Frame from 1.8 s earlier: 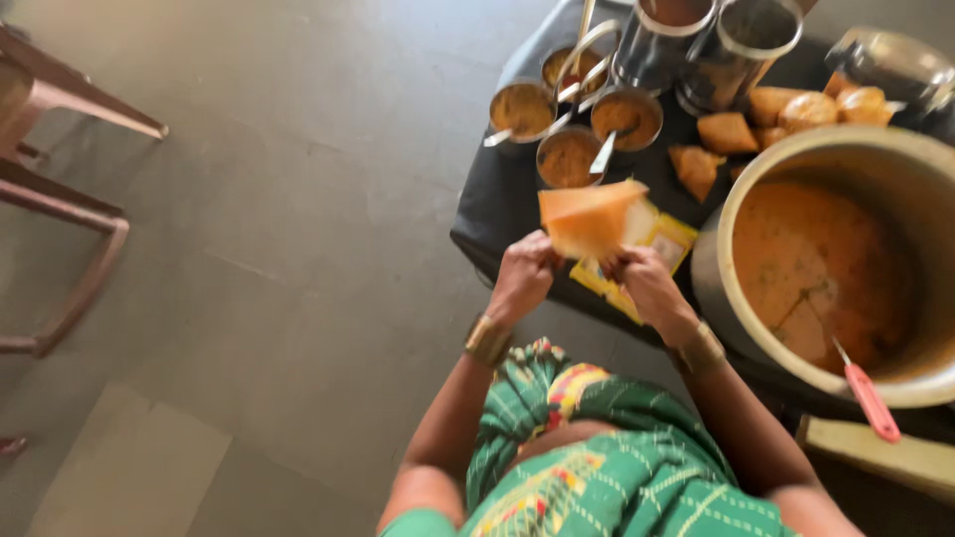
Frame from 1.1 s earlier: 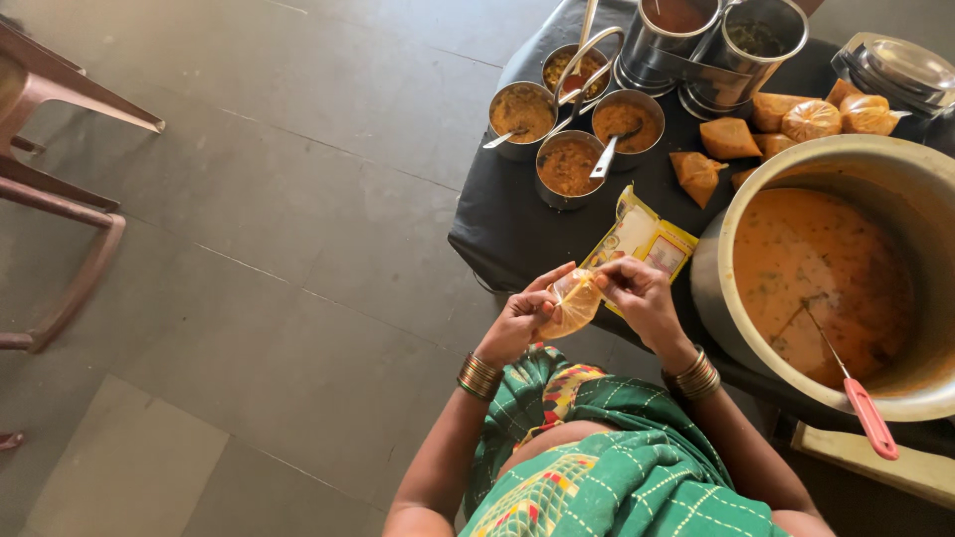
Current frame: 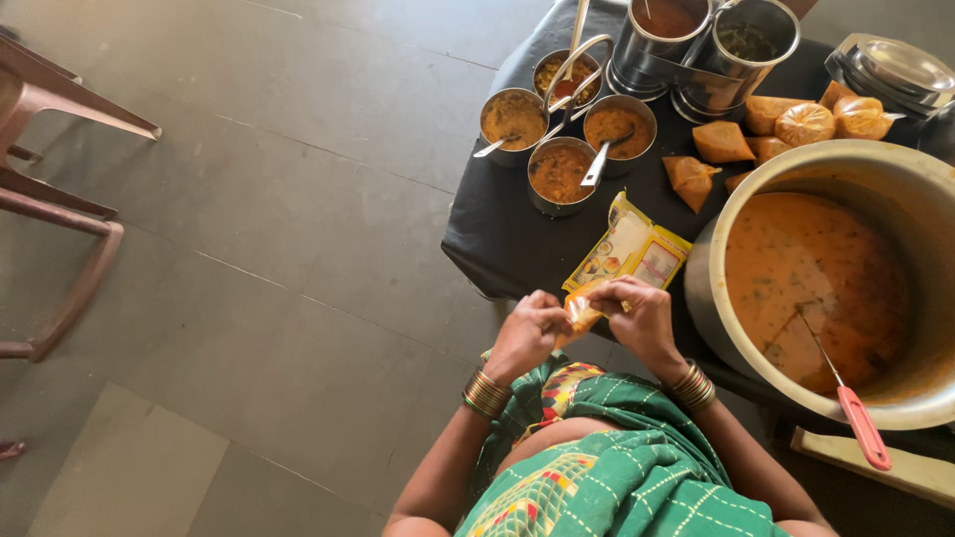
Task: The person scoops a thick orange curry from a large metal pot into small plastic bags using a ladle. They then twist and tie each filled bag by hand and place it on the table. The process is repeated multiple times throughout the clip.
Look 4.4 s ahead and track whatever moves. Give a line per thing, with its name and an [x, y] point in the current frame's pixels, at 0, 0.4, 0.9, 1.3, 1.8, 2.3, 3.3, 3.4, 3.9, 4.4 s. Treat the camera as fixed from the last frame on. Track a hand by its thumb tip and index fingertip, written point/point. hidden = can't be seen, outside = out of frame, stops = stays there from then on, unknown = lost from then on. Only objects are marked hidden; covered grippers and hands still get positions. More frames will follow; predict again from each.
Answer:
small plastic bag filled with orange curry: [580, 310] [563, 324] [580, 336] [590, 341] [599, 340] [590, 326] [588, 332] [582, 339] [611, 344] [614, 363]
left hand: [566, 326]/[568, 322] [568, 312]/[575, 317] [578, 334]/[585, 322] [591, 338]/[592, 321] [589, 341]/[591, 332] [588, 331]/[598, 337] [571, 330]/[574, 339] [571, 326]/[577, 333] [607, 354]/[609, 345] [600, 369]/[616, 343]
right hand: [599, 301]/[595, 294] [585, 347]/[566, 341] [590, 311]/[592, 312] [601, 315]/[598, 313] [603, 337]/[604, 319] [598, 345]/[602, 332] [613, 325]/[615, 319] [612, 344]/[604, 334] [615, 339]/[620, 336] [619, 340]/[617, 338]

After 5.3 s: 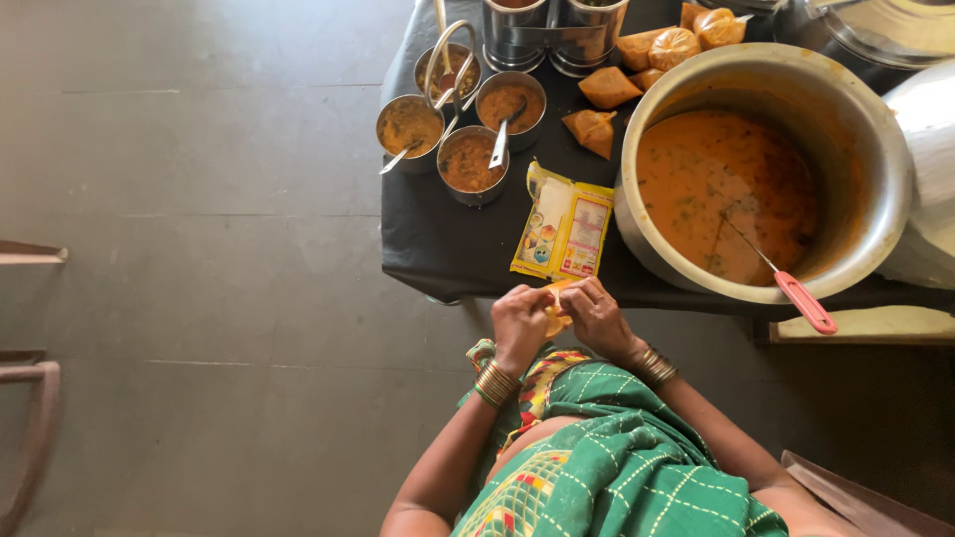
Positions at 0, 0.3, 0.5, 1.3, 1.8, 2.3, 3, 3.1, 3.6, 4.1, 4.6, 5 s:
small plastic bag filled with orange curry: [557, 306] [556, 297] [560, 293] [614, 113] stops
empty clear plastic bag: hidden hidden hidden hidden [548, 189] [607, 255] [604, 257] [590, 254] [583, 273] [595, 278] [590, 280] [613, 291]
left hand: [541, 301]/[547, 292] [535, 290]/[537, 287] [537, 272]/[545, 277] [537, 223]/[538, 218] [537, 196]/[533, 192] [572, 265]/[580, 252] [553, 277]/[551, 272] [547, 270]/[544, 267] [568, 278]/[550, 260] [570, 283]/[571, 261] [564, 278]/[558, 268] [562, 277]/[564, 262]
right hand: [562, 301]/[565, 300] [572, 297]/[574, 295] [591, 303]/[591, 290] [646, 352]/[647, 349] [633, 359]/[635, 354] [629, 285]/[662, 239] [652, 254]/[661, 236] [643, 266]/[692, 226] [628, 276]/[647, 248] [599, 296]/[632, 250] [628, 290]/[646, 267] [678, 280]/[670, 273]

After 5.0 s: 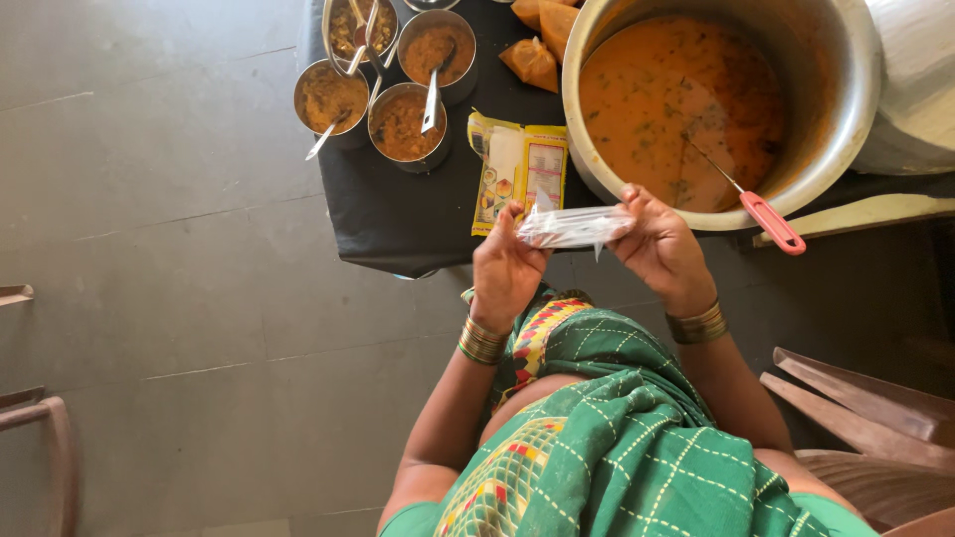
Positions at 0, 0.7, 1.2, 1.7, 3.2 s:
empty clear plastic bag: [573, 227] [582, 219] [581, 234] [638, 257] [541, 165]
metal ladle with pink handle: [739, 188] [739, 188] [739, 188] [736, 183] [719, 186]
left hand: [517, 222]/[518, 204] [552, 254]/[585, 243] [547, 237]/[569, 222] [564, 287]/[606, 268] [556, 170]/[529, 150]
right hand: [637, 203]/[629, 196] [629, 226]/[635, 215] [643, 226]/[650, 202] [740, 194]/[763, 198] [722, 193]/[736, 194]

